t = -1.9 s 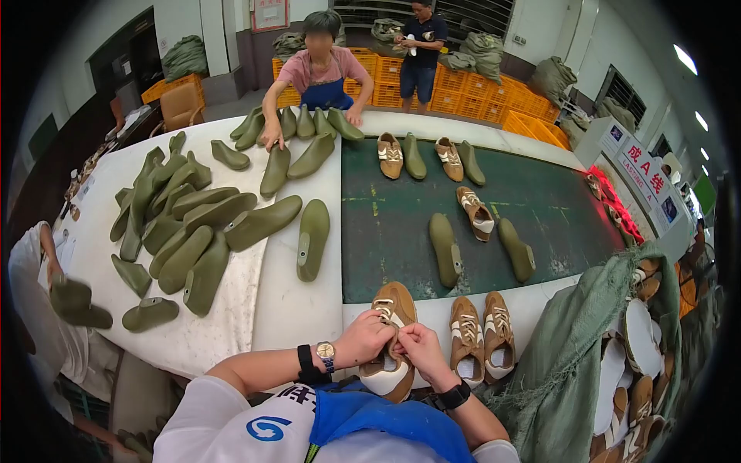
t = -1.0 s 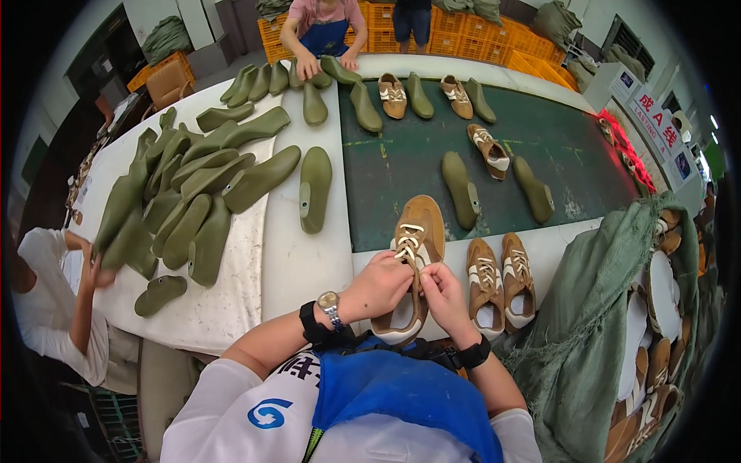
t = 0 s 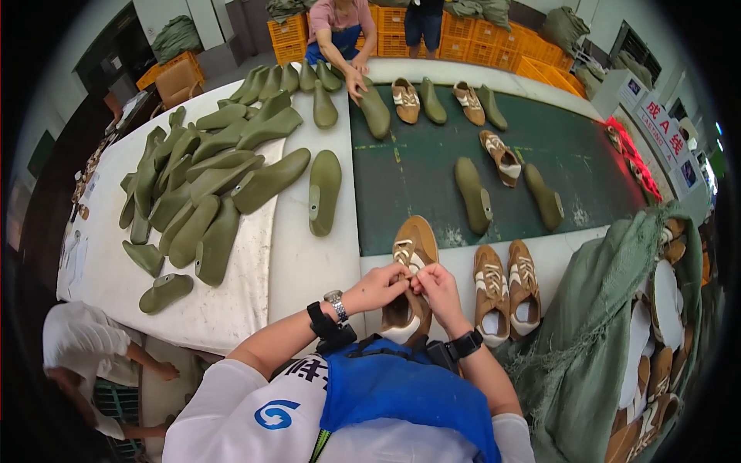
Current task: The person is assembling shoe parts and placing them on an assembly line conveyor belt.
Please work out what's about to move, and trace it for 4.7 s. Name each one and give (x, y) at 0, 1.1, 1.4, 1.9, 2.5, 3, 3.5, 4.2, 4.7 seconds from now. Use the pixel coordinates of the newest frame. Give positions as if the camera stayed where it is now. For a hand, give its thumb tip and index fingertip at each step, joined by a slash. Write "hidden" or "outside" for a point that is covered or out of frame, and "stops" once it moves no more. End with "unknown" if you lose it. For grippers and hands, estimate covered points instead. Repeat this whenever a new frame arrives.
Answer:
brown sneaker with white stripes: (410, 278) (401, 263) stops
brown sneaker with white stripes: hidden (617, 402) (617, 402) (617, 402) (617, 402) (617, 402) (651, 355) (435, 248) (449, 272)
brown sneaker with white stripes: hidden hidden hidden hidden hidden (651, 434) hidden (658, 425) (524, 288)
brown sneaker with white stripes: hidden (657, 370) (659, 372) (662, 378) (667, 387) stops
brown sneaker with white stripes: hidden (662, 305) (659, 298) (680, 301) stops
green woven sack of shoes: (614, 336) (614, 336) (614, 336) (614, 336) (614, 336) (617, 365) (624, 356) stops
left hand: (406, 284)/(407, 278) (538, 394)/(571, 385) outside (553, 370)/(573, 366) (578, 406)/(614, 400) (565, 400)/(598, 394) (638, 300)/(639, 288) (425, 264)/(432, 264) (438, 303)/(436, 291)
right hand: (422, 272)/(419, 275) (659, 372)/(672, 355) (671, 318)/(677, 290) (634, 352)/(651, 332) (586, 441)/(627, 427) unknown

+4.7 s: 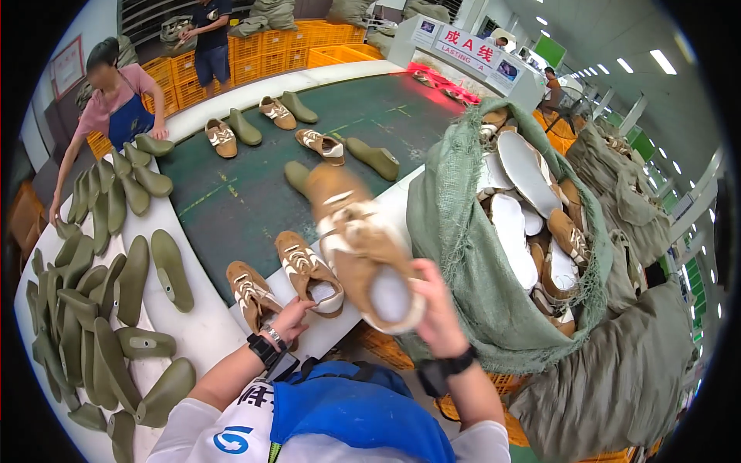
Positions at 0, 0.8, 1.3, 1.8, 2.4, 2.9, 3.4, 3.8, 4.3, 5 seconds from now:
brown sneaker with white stripes: (309, 274) (356, 273) stops
brown sneaker with white stripes: (362, 249) (322, 277) (324, 288) stops
brown sneaker with white stripes: hidden hidden (483, 141) (475, 134) (473, 128) (500, 207) (541, 216) stops
brown sneaker with white stripes: (568, 237) (568, 237) (568, 237) (568, 237) (566, 230) (565, 225) (572, 214) (574, 230) (565, 194) (565, 214)
brown sneaker with white stripes: hidden hidden hidden hidden hidden (566, 301) (566, 301) (566, 301) (566, 301) (640, 278)
brown sneaker with white stripes: (529, 171) (529, 171) (529, 171) (529, 171) (532, 139) (529, 153) stops
left hand: (315, 305)/(309, 296) (318, 286)/(318, 263) (478, 189)/(492, 165) (458, 141)/(459, 129) (455, 122)/(458, 124) (480, 198)/(467, 189) (521, 219)/(554, 175) (518, 224)/(531, 211) (505, 189)/(530, 172) (507, 216)/(546, 190)
right hand: (414, 281)/(409, 266) (497, 172)/(482, 152) (491, 150)/(483, 144) (492, 121)/(498, 124) (517, 150)/(519, 148) (557, 253)/(574, 226) (595, 207)/(585, 192) (556, 282)/(559, 302) (565, 258)/(564, 253) (685, 306)/(691, 293)

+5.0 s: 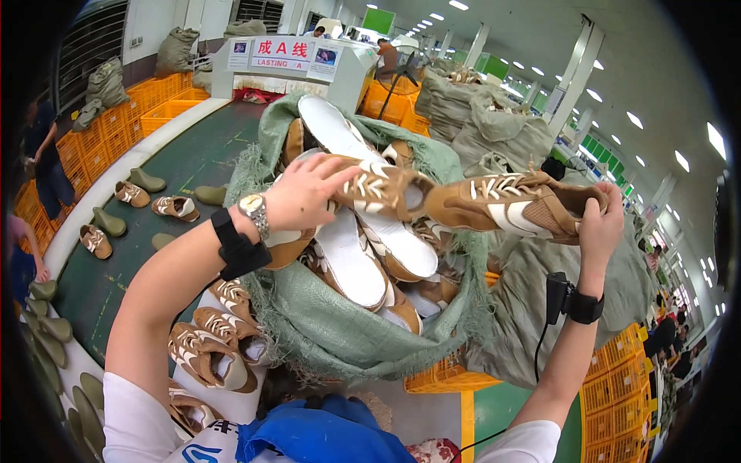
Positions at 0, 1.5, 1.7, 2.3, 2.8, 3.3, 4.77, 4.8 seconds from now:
brown sneaker with white stripes: (376, 189) (133, 256) (190, 329) (236, 341) stops
brown sneaker with white stripes: (515, 206) (178, 154) (159, 269) (211, 302) stops
brown sneaker with white stripes: (338, 131) (338, 131) (338, 131) (338, 131) (343, 139) (280, 244) (282, 238) (282, 238)
brown sneaker with white stripes: hidden hidden hidden hidden hidden hidden (209, 136) (180, 147)
left hand: (329, 215)/(358, 168) (123, 249)/(132, 245) (176, 318)/(183, 323) (191, 340)/(187, 351) (207, 259)/(201, 245) (320, 202)/(323, 160) (177, 141)/(192, 121) (160, 148)/(173, 127)
right hand: (597, 201)/(599, 185) (223, 145)/(214, 139) (190, 269)/(206, 267) (282, 211)/(304, 213) (372, 159)/(383, 146) (336, 227)/(331, 222) (430, 145)/(431, 136) (409, 151)/(413, 139)

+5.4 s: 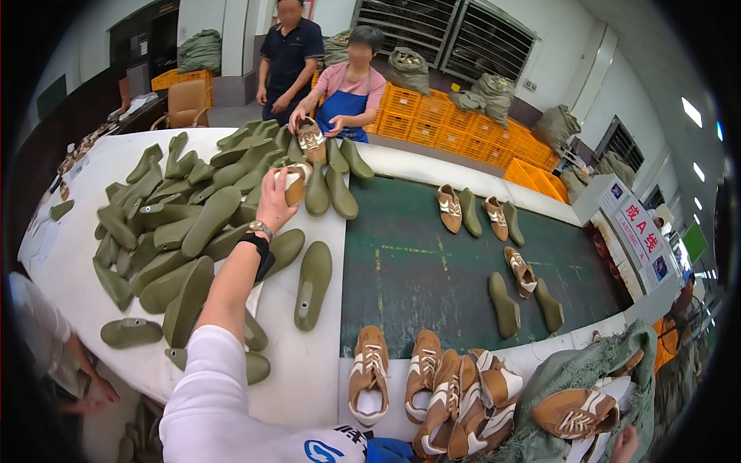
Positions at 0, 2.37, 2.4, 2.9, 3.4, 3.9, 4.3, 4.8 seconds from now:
brown sneaker with white stripes: (469, 411) (437, 382) (442, 383) (527, 351) (496, 328) (472, 332) (480, 322) (452, 323)
brown sneaker with white stripes: (289, 185) (300, 198) stops
left hand: (295, 205)/(285, 171) (430, 367)/(437, 374) (433, 368)/(439, 375) (507, 337)/(526, 341) (447, 318)/(431, 278) (417, 326)/(418, 292) (454, 335)/(490, 323) (432, 343)/(440, 339)
right hand: (617, 438)/(628, 425) (599, 462)/(604, 456) outside/(603, 460) (596, 400)/(604, 379) (514, 339)/(517, 308) (496, 361)/(472, 350) (508, 337)/(506, 310) (485, 321)/(478, 300)

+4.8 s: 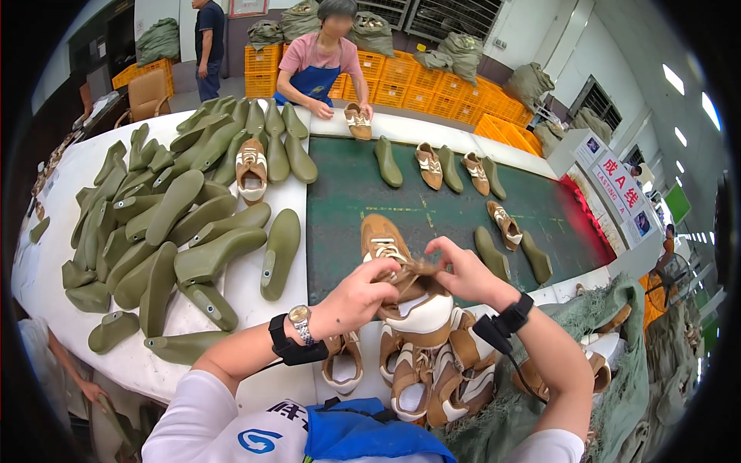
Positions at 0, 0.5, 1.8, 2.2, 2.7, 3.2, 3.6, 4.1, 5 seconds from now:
brown sneaker with white stripes: (403, 278) (453, 238) (468, 221) stops
green plastic shoe last: (279, 253) (279, 253) (400, 227) (421, 248) (440, 245) stops
green woven sack of shoes: (562, 376) (562, 376) (562, 376) (562, 376) (562, 376) (562, 376) (571, 406) (584, 396) (606, 400)
left hand: (384, 301)/(392, 296) (278, 273)/(279, 247) (402, 256)/(396, 239) (389, 307)/(398, 295) (488, 359)/(510, 344) outside (599, 394)/(600, 395) (646, 305)/(647, 303) (632, 393)/(633, 392)
right hand: (442, 275)/(433, 252) (465, 237)/(462, 230) (398, 236)/(408, 233) (432, 268)/(425, 250) (629, 379)/(626, 356) (608, 411)/(607, 406) (582, 428)/(577, 436) (649, 405)/(647, 406) (642, 397)/(641, 396)

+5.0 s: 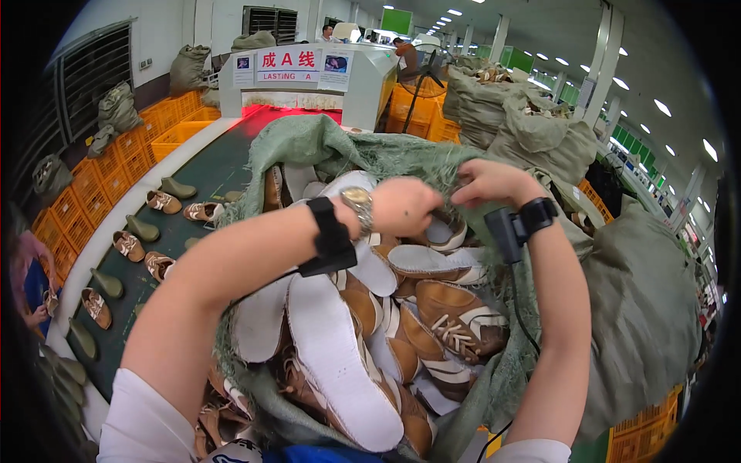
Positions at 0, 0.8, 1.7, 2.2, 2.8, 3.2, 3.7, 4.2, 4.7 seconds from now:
brown sneaker with white stripes: (195, 377) (195, 377) (195, 377) (195, 377) (195, 377) (195, 377) (195, 377) (195, 377) (177, 361)
brown sneaker with white stripes: hidden (384, 132) (109, 339) (109, 413) hidden hidden hidden hidden hidden
brown sneaker with white stripes: (446, 229) (467, 226) (354, 379) (128, 375) (74, 386) (74, 386) (74, 386) (74, 386) hidden
green plastic shoe last: hidden hidden hidden hidden hidden outside (71, 388) (130, 387) (119, 394)
green woven sack of shoes: (376, 284) (195, 355) stops
left hand: (425, 218)/(429, 212) (359, 192)/(349, 176) (106, 432)/(104, 432) (108, 449)/(106, 445) unknown
right hand: (456, 197)/(456, 195) (499, 225)/(492, 220) (421, 376)/(430, 354) (122, 416)/(114, 397) (110, 422)/(104, 417) (168, 429)/(162, 423) (104, 409)/(84, 377) (159, 390)/(159, 378) (193, 347)/(187, 326)

